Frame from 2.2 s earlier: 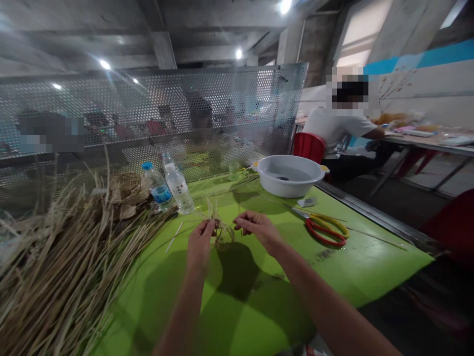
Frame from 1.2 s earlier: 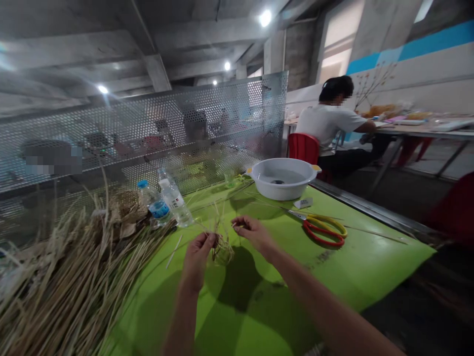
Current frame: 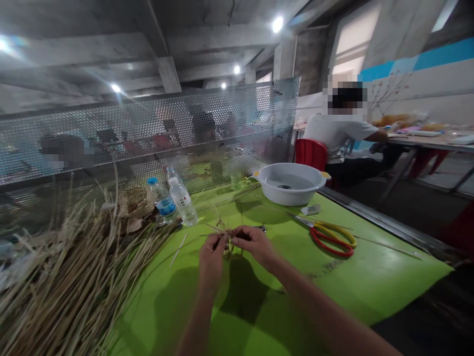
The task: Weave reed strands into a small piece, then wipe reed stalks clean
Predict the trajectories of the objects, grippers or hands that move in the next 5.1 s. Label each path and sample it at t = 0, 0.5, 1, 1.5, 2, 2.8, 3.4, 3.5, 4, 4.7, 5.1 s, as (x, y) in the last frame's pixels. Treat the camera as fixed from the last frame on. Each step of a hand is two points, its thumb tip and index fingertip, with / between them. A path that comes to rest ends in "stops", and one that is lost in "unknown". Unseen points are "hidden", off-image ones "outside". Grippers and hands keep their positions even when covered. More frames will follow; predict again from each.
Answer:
small woven reed piece: (229, 241) (229, 242) (233, 241) (227, 251) (230, 261) (229, 253) (234, 255) (236, 255) (234, 252) (232, 246) (231, 244)
left hand: (228, 235)/(230, 234) (224, 232)/(224, 231) (228, 236)/(229, 233) (209, 229)/(221, 228) (223, 241)/(221, 240) (229, 245)/(225, 238) (235, 252)/(240, 238) (237, 255)/(241, 246) (231, 243)/(231, 240) (231, 239)/(226, 229) (228, 238)/(226, 231)
right hand: (231, 240)/(231, 238) (232, 240)/(235, 239) (236, 236)/(238, 235) (238, 243)/(239, 241) (235, 246)/(236, 244) (233, 256)/(232, 246) (233, 261)/(230, 238) (232, 263)/(228, 230) (235, 246)/(231, 225) (236, 236)/(230, 238) (235, 241)/(230, 238)

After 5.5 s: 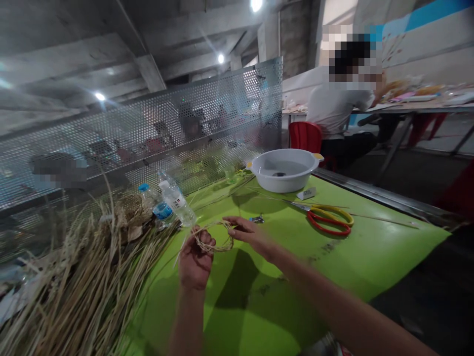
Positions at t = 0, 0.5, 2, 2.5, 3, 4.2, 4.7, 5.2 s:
small woven reed piece: (213, 237) (218, 243) (236, 248) (244, 248) (240, 242) (230, 230) (228, 228) (233, 215)
left hand: (197, 234)/(197, 235) (209, 241)/(209, 239) (232, 238)/(229, 234) (237, 240)/(228, 225) (234, 241)/(230, 250) (231, 237)/(233, 237) (229, 241)/(231, 242) (208, 232)/(207, 223)
right hand: (229, 232)/(224, 220) (233, 228)/(225, 222) (236, 242)/(237, 238) (236, 233)/(229, 229) (239, 221)/(233, 215) (231, 228)/(236, 232) (230, 236)/(234, 236) (236, 228)/(241, 226)

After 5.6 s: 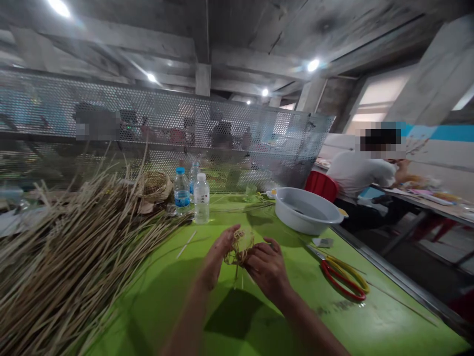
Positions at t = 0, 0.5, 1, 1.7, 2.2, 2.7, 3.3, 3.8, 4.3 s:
small woven reed piece: (240, 249) (244, 249) (242, 250) (234, 252) (249, 241) (249, 249) (250, 257) (251, 264) (244, 260)
left hand: (232, 233)/(240, 226) (252, 257)/(243, 232) (254, 258)/(246, 229) (228, 231)/(229, 232) (227, 231)/(226, 222) unknown
right hand: (242, 260)/(242, 265) (247, 260)/(238, 255) (244, 263)/(240, 267) (241, 263)/(238, 250) (258, 247)/(254, 240) (278, 230)/(262, 228) (257, 240)/(257, 249) (249, 250)/(252, 256) (248, 246)/(254, 254)

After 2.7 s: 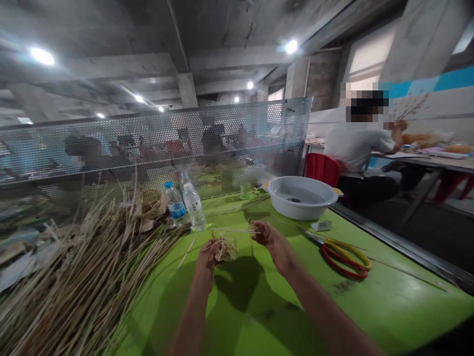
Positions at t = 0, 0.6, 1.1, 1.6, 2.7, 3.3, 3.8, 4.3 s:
small woven reed piece: (240, 248) (242, 257) (246, 262) (239, 260) (239, 260) (248, 263) (258, 247) (254, 250)
right hand: (263, 226)/(251, 226) (248, 238)/(250, 246) (242, 250)/(247, 255) (241, 245)/(248, 252) unknown

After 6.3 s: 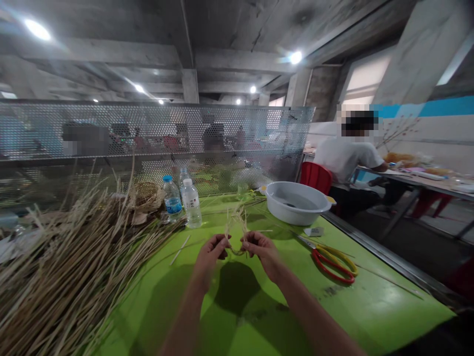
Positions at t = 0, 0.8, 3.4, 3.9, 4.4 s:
small woven reed piece: (238, 237) (216, 198) stops
long reed stalk: hidden hidden (93, 264) (36, 288) (121, 226)
left hand: (228, 240)/(230, 239) (204, 231)/(205, 229) (105, 258)/(110, 258) (67, 280)/(69, 284) (133, 219)/(128, 223)
right hand: (243, 244)/(244, 243) (250, 224)/(250, 216) unknown

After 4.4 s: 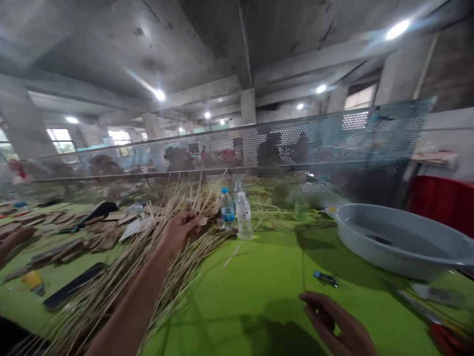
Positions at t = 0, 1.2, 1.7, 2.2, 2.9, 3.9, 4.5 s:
long reed stalk: (194, 222) (286, 257) (288, 263) (286, 262) (286, 273) (283, 267) (285, 270)
left hand: (201, 218)/(198, 220) (288, 270)/(279, 275) (280, 264)/(272, 270) (274, 261)/(276, 266) (284, 281)/(283, 282) (288, 275)/(282, 277) (287, 276)/(282, 279)

